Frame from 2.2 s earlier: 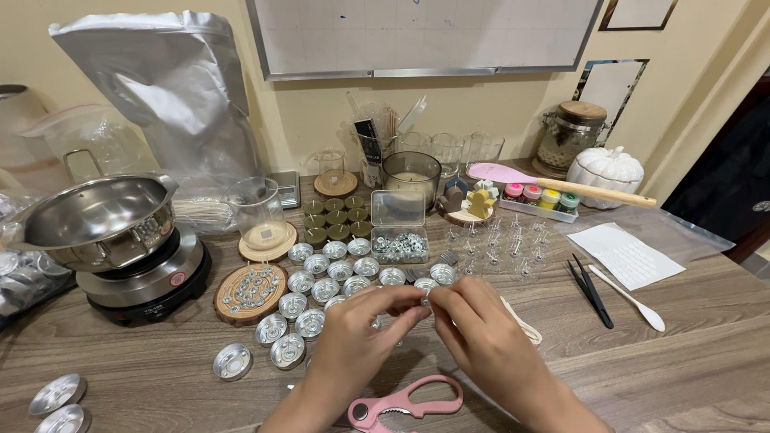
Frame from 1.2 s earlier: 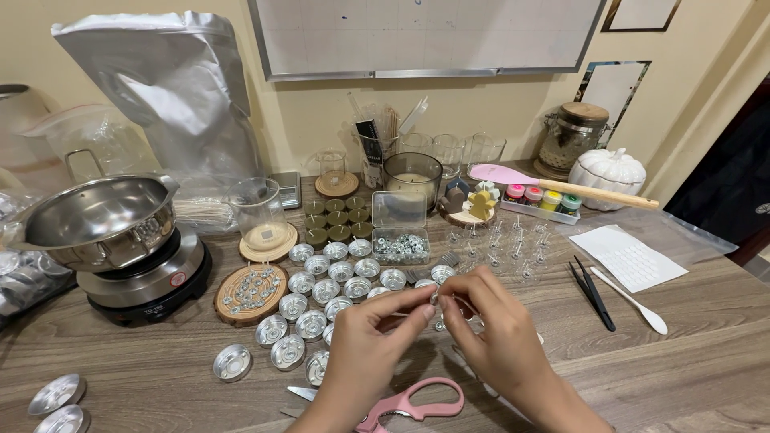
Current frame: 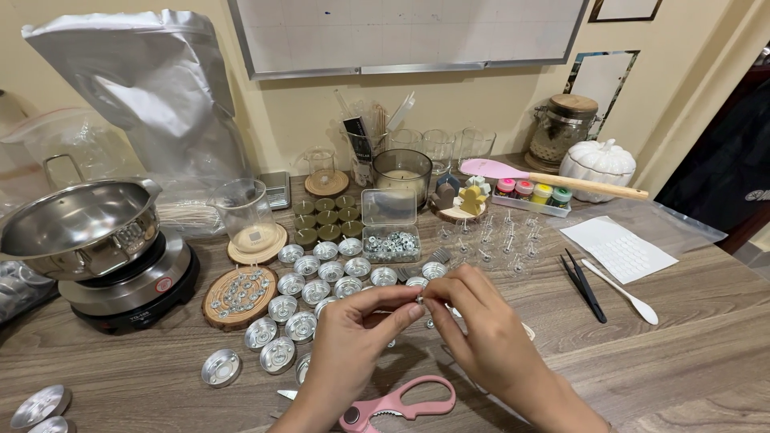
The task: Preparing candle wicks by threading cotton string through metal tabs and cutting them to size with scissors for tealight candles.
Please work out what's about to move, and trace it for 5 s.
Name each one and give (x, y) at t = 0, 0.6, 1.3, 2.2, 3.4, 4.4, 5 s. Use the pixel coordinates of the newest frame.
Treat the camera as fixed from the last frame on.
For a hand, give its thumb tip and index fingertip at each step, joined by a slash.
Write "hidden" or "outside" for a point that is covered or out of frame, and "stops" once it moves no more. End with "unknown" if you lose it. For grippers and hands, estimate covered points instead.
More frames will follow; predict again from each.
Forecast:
white cotton string: (452, 349) (455, 357) (463, 331) (457, 359) (454, 356) (449, 338) (455, 352)
left hand: (416, 311)/(420, 293) (414, 310)/(417, 290) (413, 309)/(417, 291) (416, 313)/(417, 289) (407, 309)/(409, 299) (403, 309)/(402, 305) (406, 308)/(409, 294)
right hand: (430, 306)/(432, 291) (425, 300)/(423, 299) (429, 303)/(429, 288) (429, 307)/(420, 308) (427, 304)/(424, 297) (421, 310)/(422, 294) (428, 307)/(421, 287)

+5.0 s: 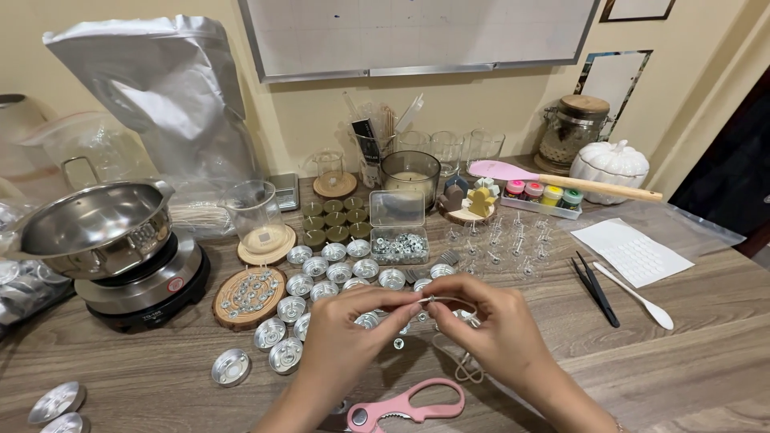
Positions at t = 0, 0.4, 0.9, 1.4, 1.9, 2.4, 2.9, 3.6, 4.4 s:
pink scissors: (387, 410) (387, 410) (387, 410) (389, 410) (473, 399) (451, 354) (442, 355) stops
white cotton string: (461, 355) (458, 353) (459, 354) (471, 339) (469, 335) (471, 327) stops
small metal wick tab: (425, 301) (423, 298) (424, 306) (412, 298) (398, 281) (402, 280) (415, 289) stops
left hand: (412, 310)/(415, 296) (417, 314)/(416, 296) (414, 314)/(417, 299) (405, 304)/(409, 294) (389, 290)/(394, 281) (395, 292)/(399, 281) (407, 301)/(411, 289) (412, 305)/(414, 295) (412, 306)/(412, 297)
right hand: (434, 309)/(427, 290) (432, 309)/(422, 287) (432, 313)/(424, 301) (428, 427)/(423, 405) (528, 378)/(509, 361) (447, 380)/(443, 390) (428, 383)/(429, 391) (434, 382)/(429, 388) (421, 383)/(427, 379)

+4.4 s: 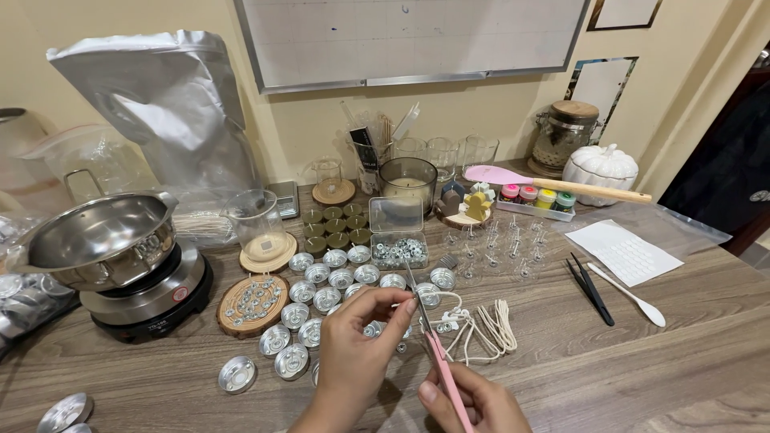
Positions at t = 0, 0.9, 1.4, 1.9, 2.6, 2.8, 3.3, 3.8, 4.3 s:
pink scissors: (439, 357) (418, 431) outside stops
white cotton string: (473, 333) (464, 348) (464, 348) (464, 348) (441, 366) (452, 356) (453, 366) (464, 379) (466, 366)
small metal wick tab: (414, 297) (229, 294) hidden hidden hidden hidden hidden hidden hidden
left hand: (411, 309)/(411, 301) (223, 297)/(221, 290) (241, 294)/(243, 286) (252, 285)/(257, 269) (406, 322)/(406, 308) (409, 342)/(415, 322) (421, 355)/(421, 339) (438, 365)/(438, 351) (420, 345)/(422, 338)
right hand: (422, 386)/(428, 382) (463, 419)/(448, 397) unknown

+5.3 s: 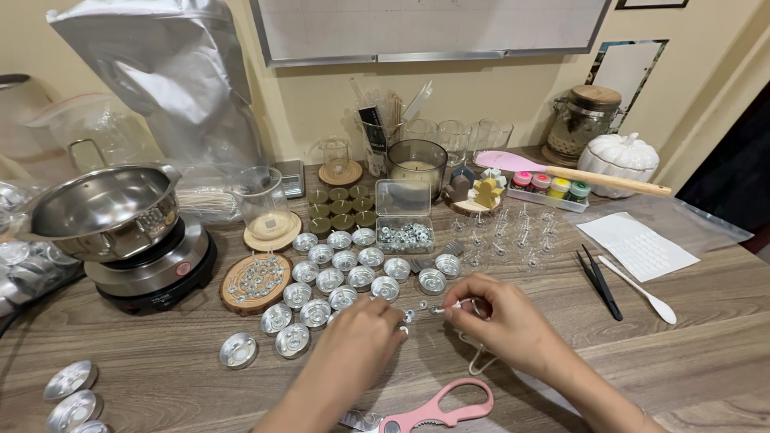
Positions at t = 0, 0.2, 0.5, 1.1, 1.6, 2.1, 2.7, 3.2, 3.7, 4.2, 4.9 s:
white cotton string: (475, 349) (476, 351) (472, 324) (469, 325) (467, 338) (462, 355) (459, 351) (458, 350) (462, 344) stops
small metal wick tab: (403, 331) (414, 322) (431, 309) stops
left hand: (401, 338)/(394, 324) (407, 334)/(407, 326) (421, 313)/(428, 307) (421, 313)/(428, 300) (426, 315)/(430, 299) (431, 320)/(434, 304) (429, 321)/(429, 293) (432, 322)/(427, 281) (427, 316)/(418, 277) (426, 318)/(421, 281) (430, 323)/(428, 298)

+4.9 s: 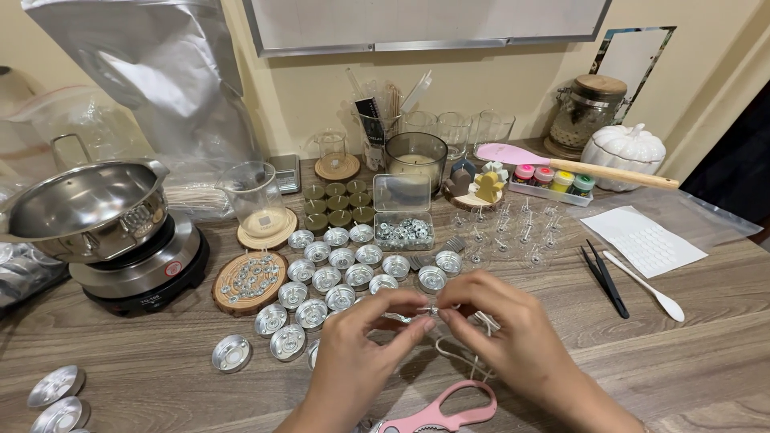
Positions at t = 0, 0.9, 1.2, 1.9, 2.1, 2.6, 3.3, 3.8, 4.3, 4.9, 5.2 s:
pink scissors: (420, 420) (420, 420) (420, 420) (420, 420) (420, 420) (420, 420) (490, 408) (465, 362) (425, 352) stops
white cotton string: (461, 349) (458, 353) (457, 356) (456, 351) (458, 352) (476, 347) (486, 342) (486, 333) (475, 331) (477, 331) (470, 349)
small metal wick tab: (432, 310) (435, 312) (433, 312) (433, 306) (434, 307) (423, 302) (402, 291) (391, 282) stops
left hand: (427, 328)/(425, 302) (428, 325)/(427, 302) (427, 326)/(428, 305) (421, 321)/(426, 304) (419, 319)/(425, 305) (414, 313)/(418, 296) (396, 305)/(399, 294) (384, 294)/(388, 285) (385, 293)/(388, 287) (387, 297)/(389, 291) (387, 294)/(391, 285)
right hand: (445, 316)/(439, 305) (442, 317)/(436, 312) (443, 321)/(442, 309) (441, 319)/(438, 304) (445, 318)/(442, 303) (464, 290)/(455, 286) outside/(509, 376) (455, 393)/(447, 395) (409, 378)/(407, 367) (403, 373)/(410, 357) (409, 375)/(415, 362)

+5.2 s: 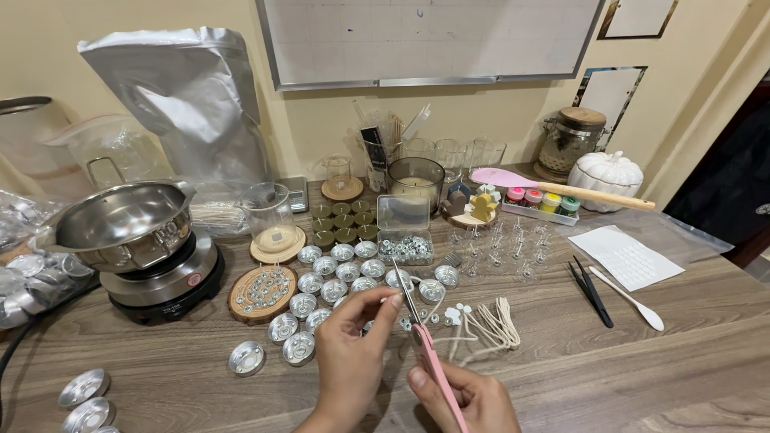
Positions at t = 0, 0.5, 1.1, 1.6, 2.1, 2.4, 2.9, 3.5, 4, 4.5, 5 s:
pink scissors: (431, 354) (408, 412) outside (444, 423) stops
white cotton string: (479, 336) (479, 336) (479, 336) (479, 336) (464, 356) (462, 354) (477, 364) (502, 348) (476, 356) (509, 299) (510, 300)
left hand: (396, 302)/(398, 294) (227, 285)/(229, 281) (227, 273)/(225, 269) (337, 253)/(333, 249) (434, 334)/(433, 316) (426, 326)/(424, 315) (428, 324)/(425, 316) (437, 329)/(429, 318) (424, 309)/(430, 302) (425, 308)/(430, 297) (419, 303)/(423, 295)
right hand: (415, 381)/(420, 371) (438, 399)/(427, 372) (451, 427)/(430, 396) (424, 358)/(437, 320) (440, 319)/(439, 309) (439, 319)/(436, 307) (442, 323)/(438, 320) (471, 294)/(473, 296) (449, 304)/(448, 297) (446, 306)/(450, 297) (447, 310)/(448, 302)

